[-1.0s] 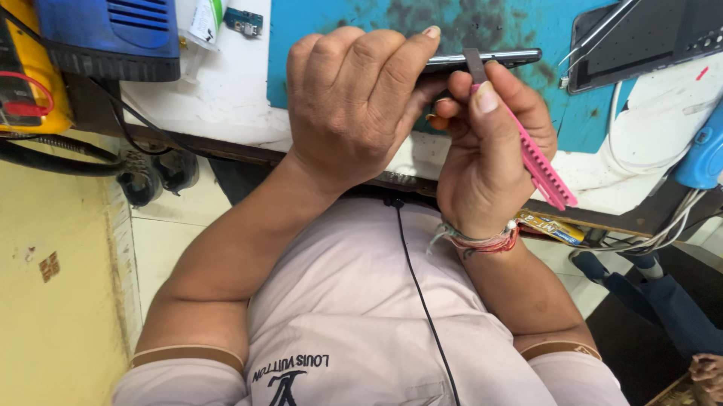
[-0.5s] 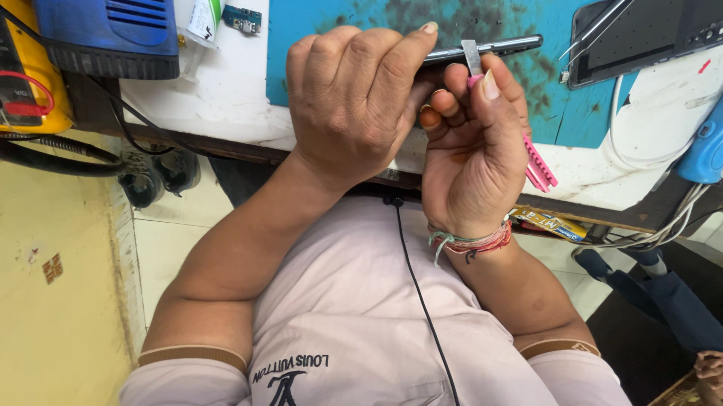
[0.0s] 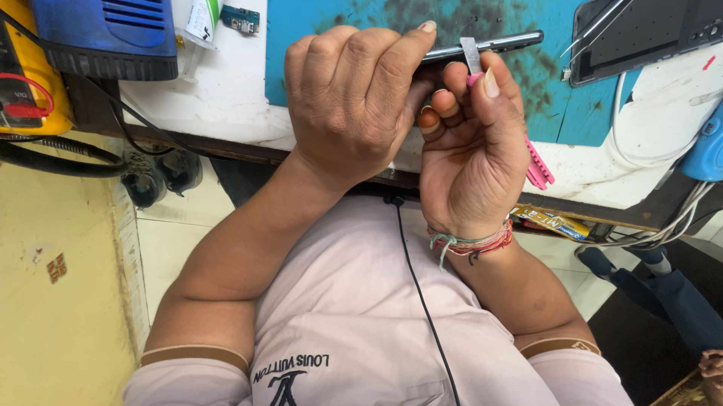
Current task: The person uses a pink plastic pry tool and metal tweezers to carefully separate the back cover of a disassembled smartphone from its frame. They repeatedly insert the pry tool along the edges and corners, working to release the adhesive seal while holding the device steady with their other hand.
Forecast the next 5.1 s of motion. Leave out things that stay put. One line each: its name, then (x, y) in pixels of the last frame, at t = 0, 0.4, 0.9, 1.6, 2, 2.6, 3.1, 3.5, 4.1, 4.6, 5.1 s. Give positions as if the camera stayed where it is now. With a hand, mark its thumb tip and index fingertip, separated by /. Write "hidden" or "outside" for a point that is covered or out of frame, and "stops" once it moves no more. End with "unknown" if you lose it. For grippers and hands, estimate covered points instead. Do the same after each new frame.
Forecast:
opened black smartphone: (441, 53) (443, 54) (444, 57) (414, 48) (404, 51) (410, 48) (408, 50) (401, 55) (406, 58) (400, 62) (401, 73)
pink pry tool with metal blade: (512, 124) (510, 122) (562, 155) (582, 109) (570, 62) (568, 64) (572, 56) (526, 106) (494, 135) (479, 149) (476, 150)
left hand: (424, 64)/(426, 20) (424, 68)/(426, 23) (442, 66)/(428, 28) (425, 82)/(413, 12) (424, 93)/(420, 3) (434, 89)/(424, 4) (433, 93)/(423, 9) (422, 88)/(423, 7) (415, 88)/(421, 26) (408, 98)/(409, 37) (448, 96)/(416, 45)
right hand: (498, 88)/(491, 58) (500, 82)/(490, 61) (535, 104)/(543, 83) (502, 56)/(526, 31) (478, 45)/(499, 26) (473, 55)/(488, 40) (470, 55)/(484, 46) (454, 66)/(473, 60) (457, 94)/(446, 92) (440, 88)/(446, 79) (450, 102)/(469, 99)

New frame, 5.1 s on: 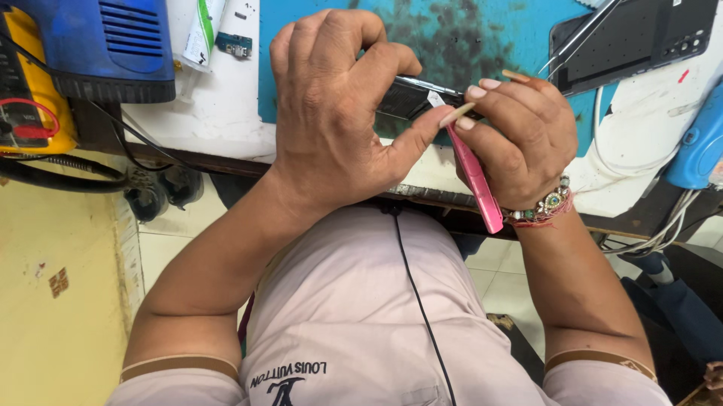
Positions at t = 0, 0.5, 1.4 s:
left hand: (442, 118)/(410, 71) (441, 127)/(406, 81) (438, 104)/(402, 64)
right hand: (445, 120)/(463, 118) (561, 90)/(584, 79) (553, 58)/(554, 28)

